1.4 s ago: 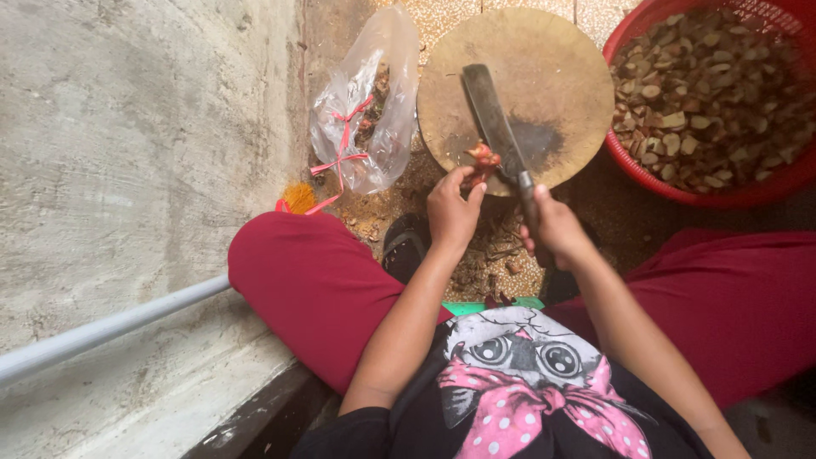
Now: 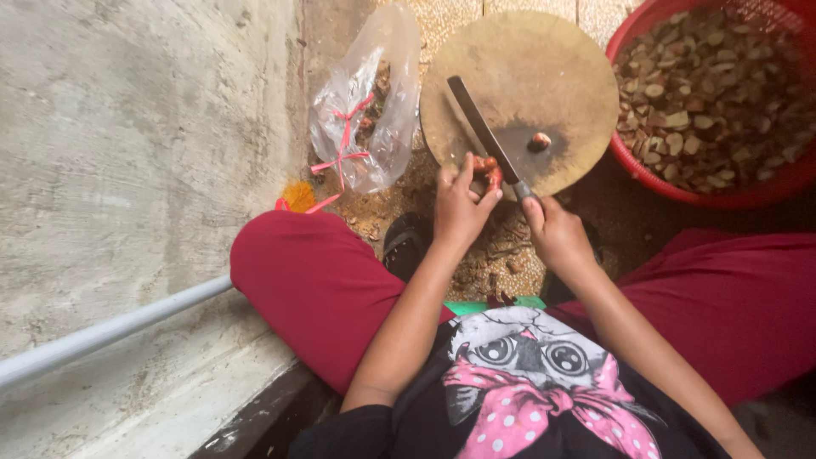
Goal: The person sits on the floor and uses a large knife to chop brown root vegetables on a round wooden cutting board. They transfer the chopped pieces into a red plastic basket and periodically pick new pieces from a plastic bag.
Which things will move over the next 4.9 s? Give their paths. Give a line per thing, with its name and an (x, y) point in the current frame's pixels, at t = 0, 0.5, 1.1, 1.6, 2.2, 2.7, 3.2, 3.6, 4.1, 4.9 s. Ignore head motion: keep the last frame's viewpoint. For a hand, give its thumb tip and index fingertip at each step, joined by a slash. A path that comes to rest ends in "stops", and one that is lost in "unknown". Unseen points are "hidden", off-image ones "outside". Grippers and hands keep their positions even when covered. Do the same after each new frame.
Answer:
large knife with dark handle: (498, 153) (503, 154) (499, 155) (523, 123) (514, 145) (544, 118) (507, 144) (504, 153) (508, 151) (521, 149)
reddish-brown knobby root: (488, 170) (485, 171) (492, 171) (502, 172) (491, 161) (490, 165) (487, 167) (491, 170) (500, 174) (505, 172)
left hand: (498, 198)/(467, 156) (493, 198)/(478, 148) (493, 195)/(487, 157) (495, 190)/(490, 159) (494, 183)/(478, 151) (485, 178)/(482, 163) (484, 185)/(483, 171) (488, 185)/(487, 175) (501, 188)/(499, 178) (496, 181)/(497, 173)
right hand: (527, 200)/(533, 207) (544, 188)/(526, 219) (529, 203)/(534, 211) (557, 186)/(550, 205) (542, 200)/(538, 218) (559, 199)/(555, 197) (538, 196)/(536, 212) (527, 202)/(538, 209) (533, 200)/(542, 211) (550, 203)/(546, 224)

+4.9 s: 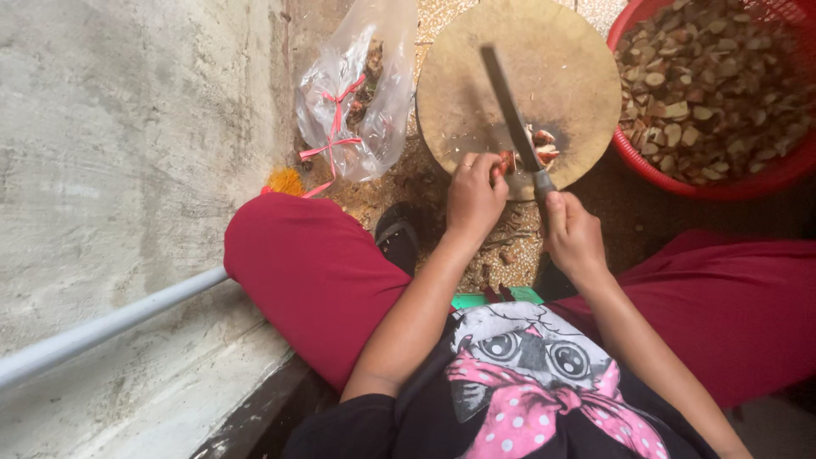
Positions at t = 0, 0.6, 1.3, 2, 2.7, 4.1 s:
large knife with dark handle: (522, 138) (508, 138) (506, 146) (510, 139) (656, 82) outside
left hand: (496, 171)/(497, 162) (492, 172)/(492, 157) (494, 172)/(496, 165) (496, 168)/(488, 166) (528, 163)/(511, 135) (526, 122)/(491, 76)
right hand: (553, 194)/(547, 215) (543, 196)/(540, 214) (535, 190)/(543, 198) (544, 192)/(547, 203) (693, 160)/(644, 181) outside/(793, 135)

